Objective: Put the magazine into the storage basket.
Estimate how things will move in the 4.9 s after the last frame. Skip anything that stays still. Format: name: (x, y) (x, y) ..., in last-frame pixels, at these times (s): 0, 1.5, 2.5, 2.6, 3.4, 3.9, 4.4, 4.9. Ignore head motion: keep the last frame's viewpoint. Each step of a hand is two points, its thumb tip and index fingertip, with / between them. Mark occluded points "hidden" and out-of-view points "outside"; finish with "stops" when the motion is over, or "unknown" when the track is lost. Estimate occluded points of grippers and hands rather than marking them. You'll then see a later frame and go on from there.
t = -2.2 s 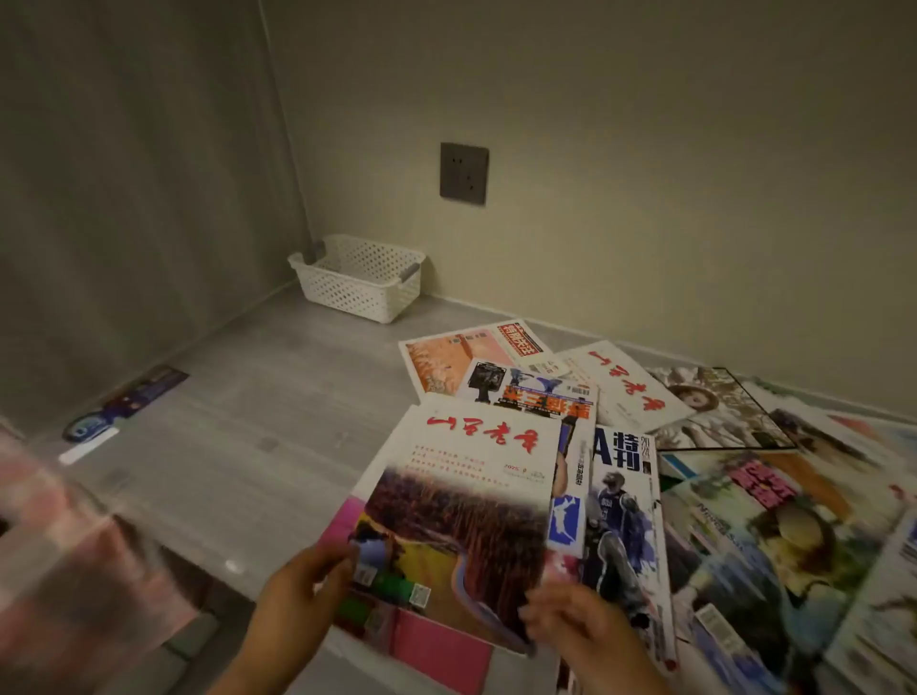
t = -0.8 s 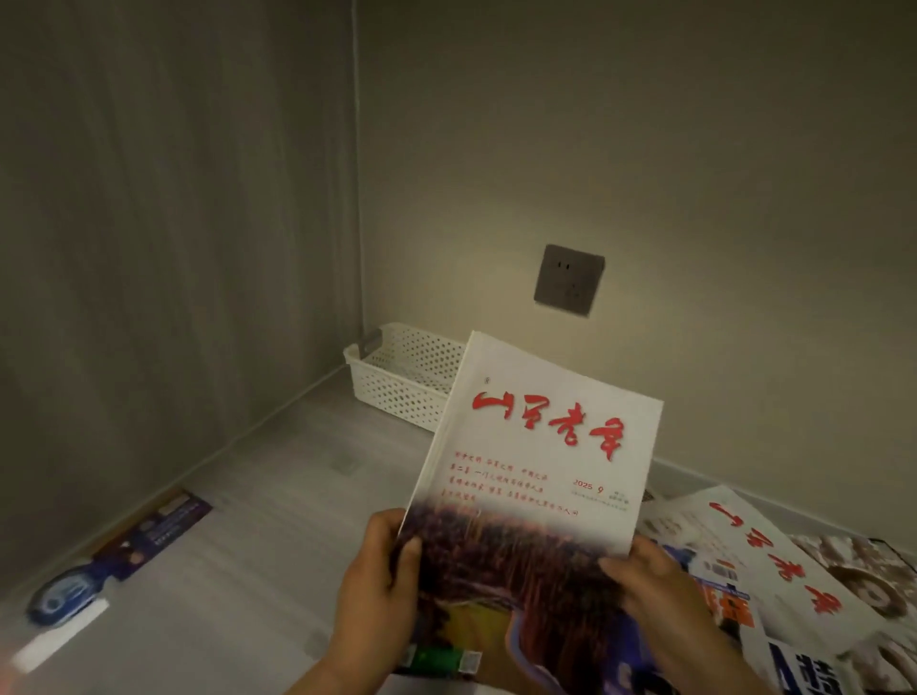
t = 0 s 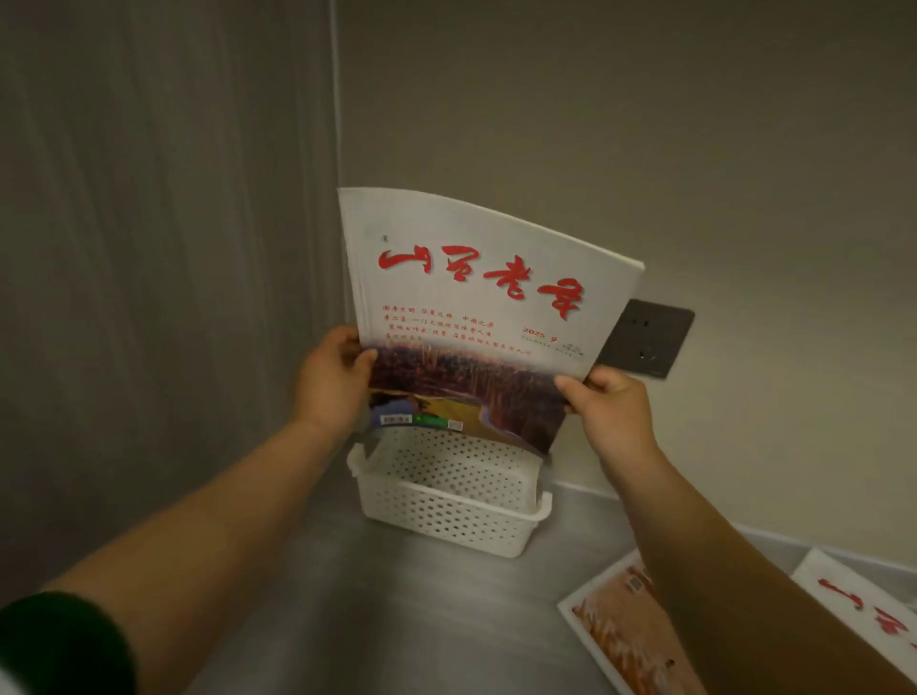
white magazine with red title and forest landscape cover: (473, 344) (469, 386) stops
NBA magazine with three players in blue jerseys: outside outside outside outside outside (753, 681) (557, 438) (484, 345)
left hand: (369, 350)/(373, 343) (423, 487)/(427, 481) outside outside outside outside/(631, 677) (430, 428)/(439, 397) (379, 344)/(383, 334)
right hand: (555, 378)/(552, 363) (616, 533)/(606, 515) outside outside outside outside (645, 502)/(639, 492) (555, 377)/(552, 362)

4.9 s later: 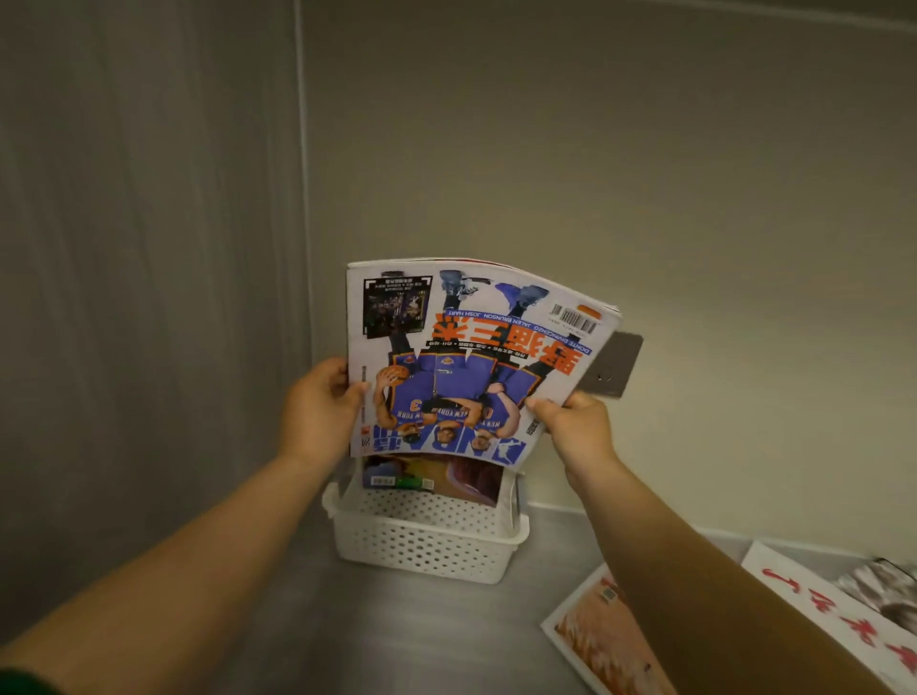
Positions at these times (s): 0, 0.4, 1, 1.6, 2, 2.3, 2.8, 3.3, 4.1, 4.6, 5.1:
NBA magazine with three players in blue jerseys: (458, 375) (447, 421) (443, 407) (442, 410) stops
NBA magazine with large number 3: outside outside outside outside outside outside outside outside outside outside (507, 475)
left hand: (360, 381)/(362, 371) (368, 427)/(369, 416) (376, 404)/(369, 378) (395, 419)/(381, 388) (401, 493)/(405, 474) (469, 653)/(485, 646) outside outside outside outside (401, 511)/(397, 487)
right hand: (528, 403)/(523, 389) (507, 441)/(504, 434) (498, 439)/(494, 429) (492, 453)/(509, 430) (568, 500)/(569, 474) (689, 623)/(673, 591) outside outside outside (847, 684)/(831, 669) (606, 474)/(590, 456)

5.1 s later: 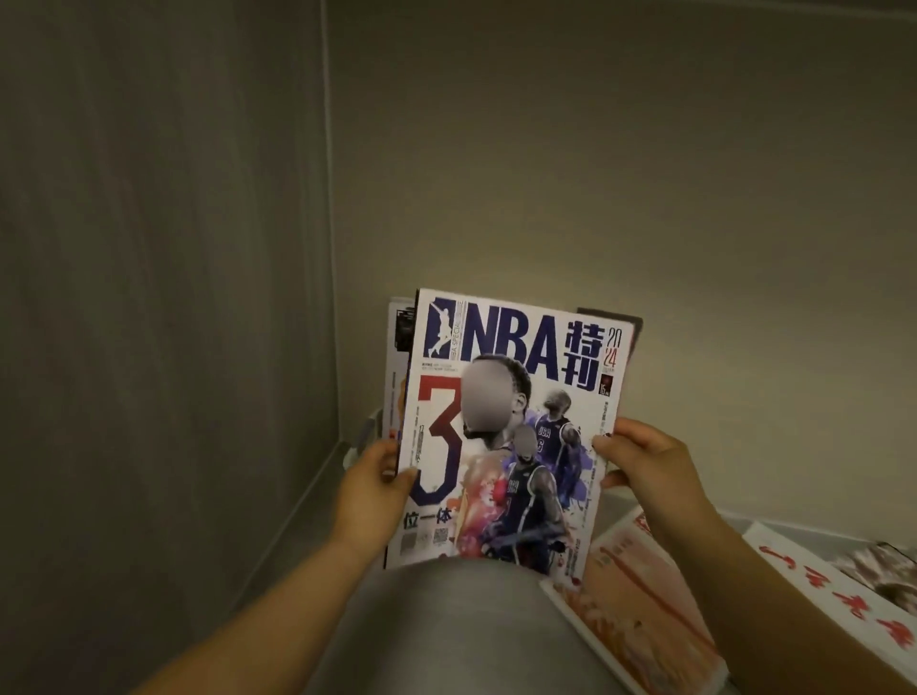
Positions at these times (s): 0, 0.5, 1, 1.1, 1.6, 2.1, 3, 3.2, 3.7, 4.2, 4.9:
NBA magazine with large number 3: (504, 437) (456, 364) (448, 400) (454, 399) (452, 395) (452, 390) (441, 381) stops
white and pink magazine with red title: hidden hidden hidden hidden hidden hidden outside outside outside outside (596, 593)
left hand: (409, 465)/(407, 445) (377, 384)/(374, 378) (379, 396)/(376, 393) (380, 391)/(382, 389) (399, 383)/(395, 353) (390, 375)/(383, 368) outside outside outside outside (521, 616)/(506, 566)
right hand: (593, 437)/(580, 421) (528, 364)/(521, 350) (514, 401)/(507, 397) (518, 403)/(508, 399) (493, 408)/(520, 371) (499, 417)/(515, 386) outside outside outside outside (752, 588)/(737, 574)

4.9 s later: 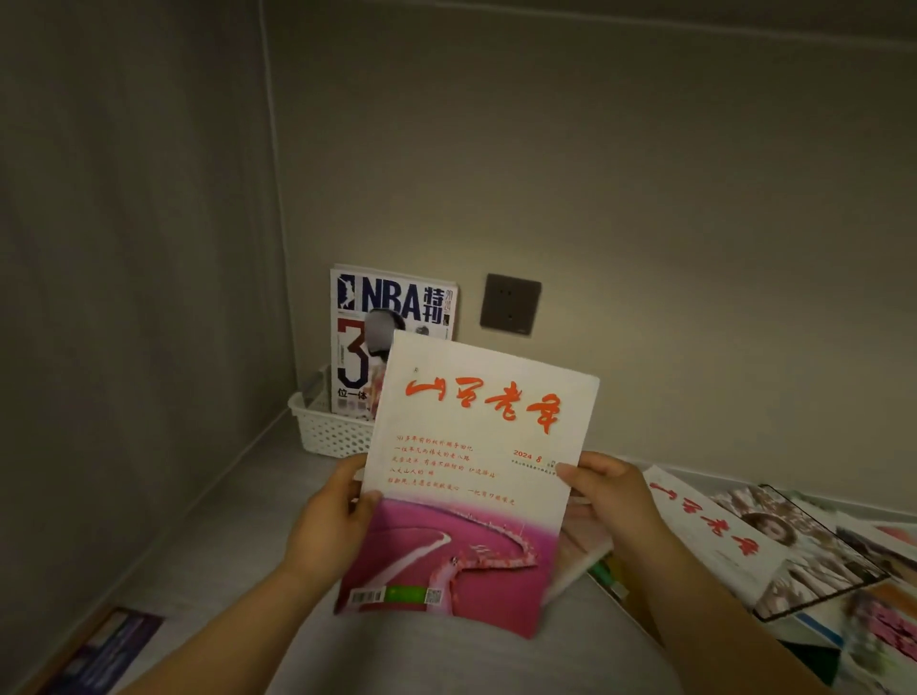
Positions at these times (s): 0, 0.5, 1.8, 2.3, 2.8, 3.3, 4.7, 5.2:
white and pink magazine with red title: (466, 490) (396, 330) (404, 362) (390, 355) stops
English magazine with woman on cover: (881, 645) (881, 645) (881, 645) (881, 645) (881, 645) (881, 645) outside (685, 526)
left hand: (377, 481)/(376, 452) (295, 320)/(294, 309) (332, 344)/(329, 320) (324, 351)/(313, 327) (406, 504)/(420, 489) outside/(704, 678) (854, 660)/(903, 690) (594, 534)/(602, 525)
right hand: (555, 467)/(545, 456) (444, 306)/(440, 288) (433, 358)/(440, 335) (448, 372)/(465, 349) (518, 471)/(509, 465) outside outside (766, 583)/(757, 574)

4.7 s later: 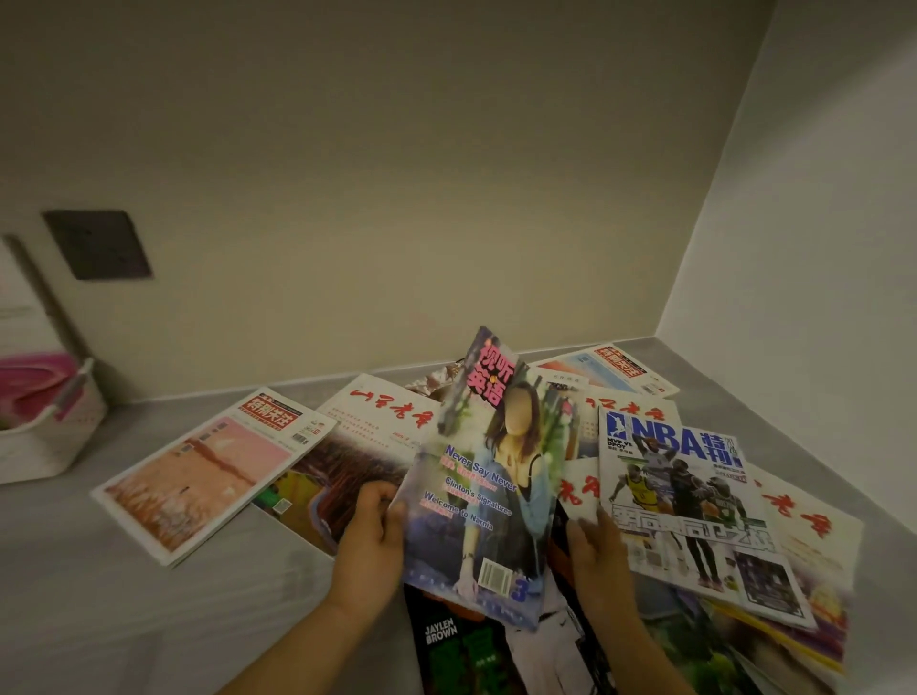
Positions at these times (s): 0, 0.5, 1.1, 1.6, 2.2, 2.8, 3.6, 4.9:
English magazine with woman on cover: (487, 480) (275, 431) outside outside outside stops
NBA playoffs magazine with four players: (691, 504) (691, 504) (691, 504) (691, 504) (691, 504) (691, 504) (691, 504) (662, 500)
left hand: (396, 493)/(404, 505) (132, 480)/(143, 466) outside outside outside outside (276, 517)/(284, 529) (644, 521)/(614, 504)
right hand: (563, 523)/(584, 506) (325, 458)/(307, 454) outside outside outside/(21, 342) outside (473, 513)/(468, 505) (677, 574)/(704, 539)

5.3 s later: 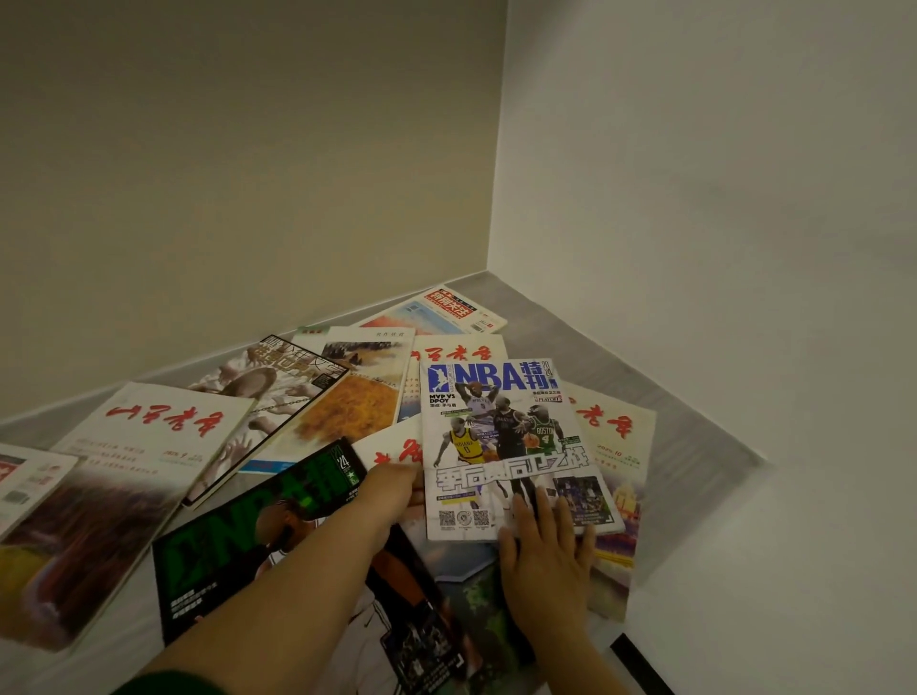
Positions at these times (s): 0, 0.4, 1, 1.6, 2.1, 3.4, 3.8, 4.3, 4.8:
NBA playoffs magazine with four players: (509, 441) (511, 441) (355, 511) outside outside outside outside outside outside
left hand: (418, 464)/(433, 471) (453, 493)/(458, 474) (229, 574)/(248, 552) outside outside outside outside outside outside
right hand: (504, 519)/(519, 478) (505, 521)/(512, 485) (465, 447)/(477, 452) outside outside outside outside outside outside

